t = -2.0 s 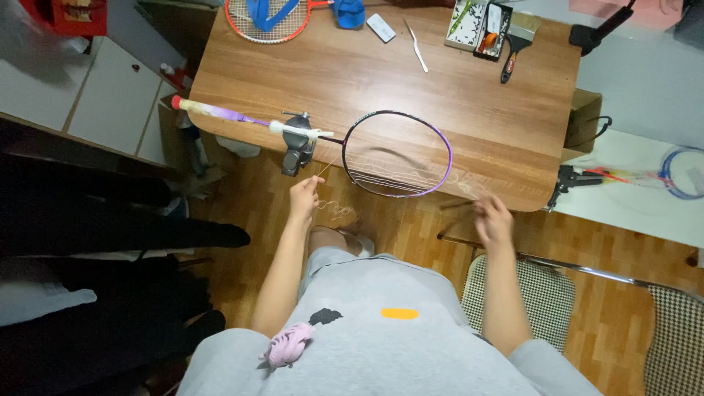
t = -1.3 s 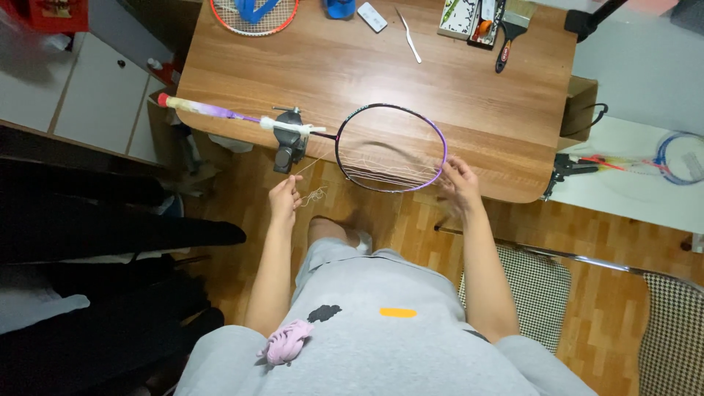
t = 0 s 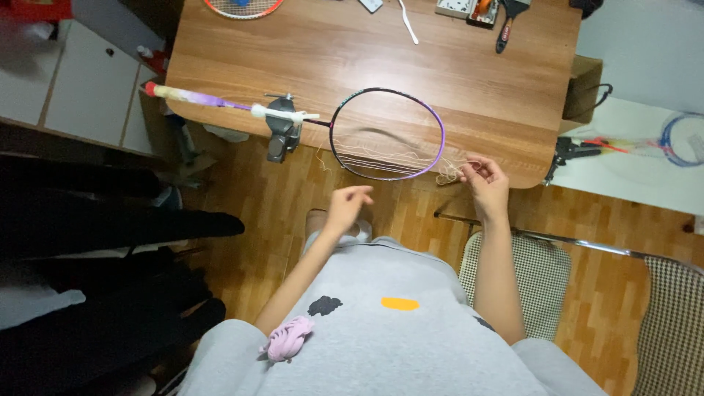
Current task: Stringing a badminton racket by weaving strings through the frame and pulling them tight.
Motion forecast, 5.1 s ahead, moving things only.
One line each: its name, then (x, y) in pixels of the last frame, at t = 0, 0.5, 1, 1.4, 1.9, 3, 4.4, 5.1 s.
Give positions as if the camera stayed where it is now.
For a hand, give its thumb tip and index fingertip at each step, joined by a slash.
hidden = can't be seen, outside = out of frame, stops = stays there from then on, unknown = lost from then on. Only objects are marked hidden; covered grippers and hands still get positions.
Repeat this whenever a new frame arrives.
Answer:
white racket string: (405, 161) (415, 170) (411, 176) (405, 170) (408, 171) (408, 175) stops
left hand: (361, 192)/(370, 188) (441, 198)/(446, 193) (432, 202)/(432, 199) (426, 202)/(425, 202) (425, 201)/(428, 201) (422, 199)/(424, 199) (430, 200)/(433, 201) (425, 192)/(428, 194)
right hand: (465, 167)/(468, 157) (449, 207)/(461, 188) (439, 217)/(445, 207) (438, 204)/(440, 200) (436, 202)/(432, 202) (432, 204)/(436, 200) (443, 208)/(444, 203) (443, 201)/(441, 200)

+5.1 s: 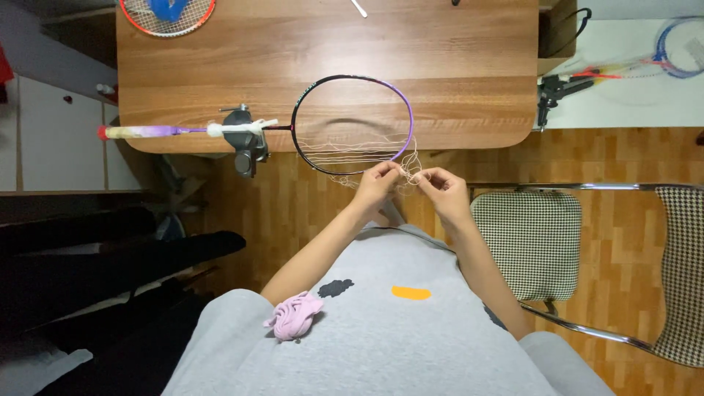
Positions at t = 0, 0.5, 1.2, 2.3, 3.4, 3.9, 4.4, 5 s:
white racket string: (381, 161) (388, 145) (391, 142) (347, 141) (346, 145) (341, 144) (341, 146) (349, 144)
left hand: (400, 171)/(403, 173) (417, 142)/(423, 153) (399, 157)/(401, 159) (354, 184)/(355, 182) (244, 194)/(249, 194) (251, 195)/(259, 190) (342, 183)/(346, 177) (391, 156)/(391, 151)
right hand: (418, 178)/(416, 177) (439, 152)/(438, 152) (439, 147)/(437, 150) (389, 143)/(389, 125) (437, 131)/(435, 134) (428, 159)/(418, 142) (396, 143)/(393, 129) (400, 156)/(400, 152)

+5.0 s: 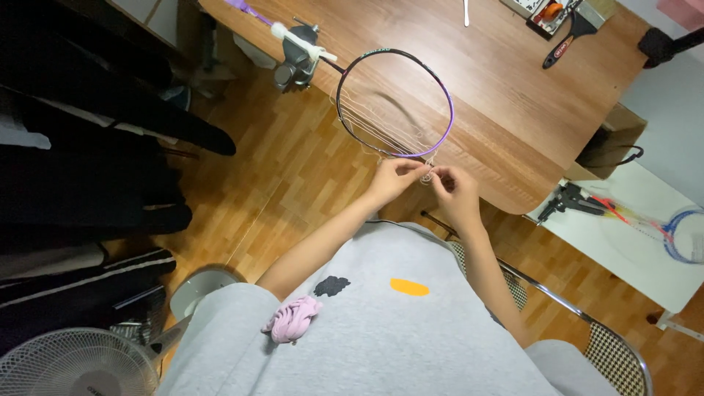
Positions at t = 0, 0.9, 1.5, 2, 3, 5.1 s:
white racket string: (396, 139) (399, 135) (396, 135) (395, 136) (401, 139) (373, 146)
left hand: (425, 171)/(425, 167) (421, 170)/(425, 169) (420, 172)/(422, 171) (419, 171)/(420, 171) (411, 175)/(412, 174) (211, 214)/(200, 212)
right hand: (433, 175)/(435, 172) (430, 171)/(432, 171) (425, 173)/(427, 166) (426, 172)/(427, 169) (433, 169)/(428, 165) (469, 191)/(462, 207)

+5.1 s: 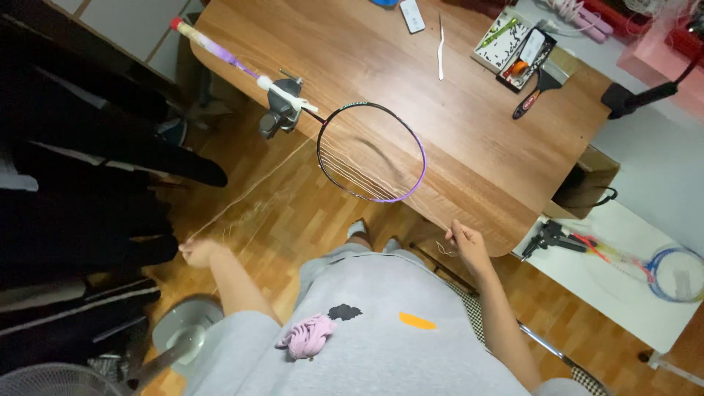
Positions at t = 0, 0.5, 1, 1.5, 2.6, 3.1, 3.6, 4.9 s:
white racket string: (363, 176) (372, 185) (377, 181) (389, 183) (392, 184) stops
left hand: (203, 241)/(191, 239) (325, 145)/(320, 137) (275, 152)/(283, 164) (282, 145)/(288, 160) (285, 178)/(286, 171) (295, 166)/(298, 158) (198, 203)/(199, 199) (256, 202)/(256, 203)
right hand: (455, 221)/(448, 237) (448, 217)/(442, 234) (452, 218)/(442, 234) (530, 237)/(510, 254) (466, 204)/(457, 224) (463, 211)/(455, 231) (485, 211)/(475, 230) (475, 208)/(466, 228)

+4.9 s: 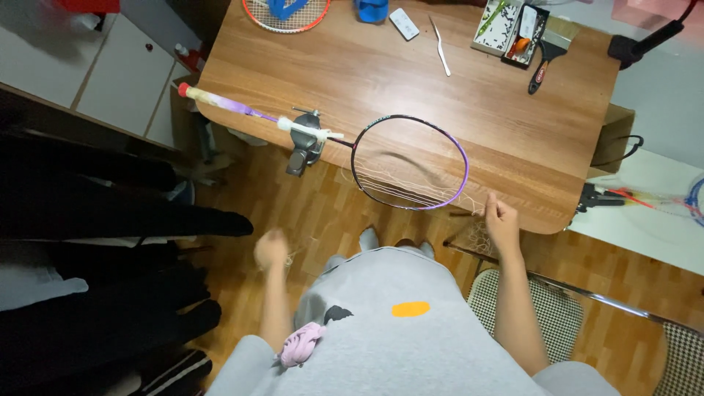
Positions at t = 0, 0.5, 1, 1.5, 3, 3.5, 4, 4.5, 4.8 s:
left hand: (277, 231)/(277, 232) (332, 172)/(339, 173) (261, 243)/(258, 239) (349, 164)/(353, 160) (266, 220)/(270, 213) (336, 168)/(329, 156) (272, 210)/(276, 205) (300, 184)/(292, 183) (344, 159)/(341, 148)
right hand: (490, 194)/(486, 216) (474, 197)/(469, 216) (487, 195)/(481, 216) (467, 195)/(462, 211) (471, 197)/(466, 215) (469, 200)/(465, 219) (473, 199)/(469, 219) (469, 198)/(464, 218) (467, 199)/(464, 219)

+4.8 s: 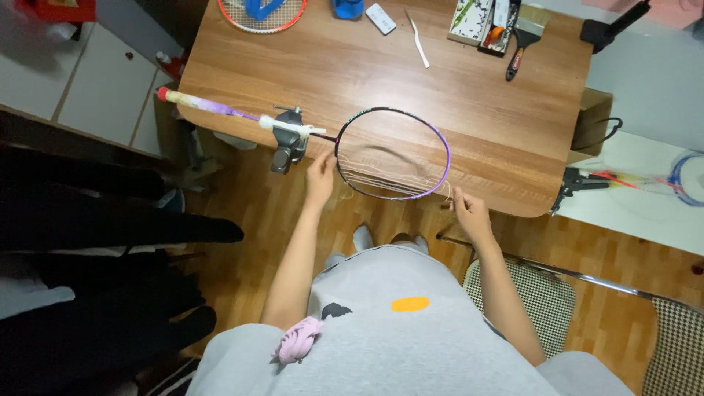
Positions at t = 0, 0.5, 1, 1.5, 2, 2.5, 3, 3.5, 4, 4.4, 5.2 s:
white racket string: (389, 177) (388, 179) (388, 180) (394, 184) (394, 183) (393, 183) (393, 181) (387, 180) (374, 173) (369, 170) (366, 174)
left hand: (331, 159)/(327, 148) (286, 224)/(290, 220) (248, 250)/(244, 247) (290, 214)/(288, 211) (317, 192)/(322, 191) (287, 256)/(284, 260) (331, 199)/(336, 203) (302, 187)/(311, 195) (304, 191)/(313, 198) (295, 189)/(305, 196) (287, 190)/(298, 196)
right hand: (456, 190)/(454, 210) (451, 179)/(446, 199) (501, 194)/(497, 206) (512, 205)/(505, 207) (367, 226)/(368, 228) (332, 195)/(324, 195) (344, 234)/(341, 232) (463, 181)/(445, 183) (430, 174)/(426, 172) (455, 169)/(449, 170) (457, 171)/(459, 166)

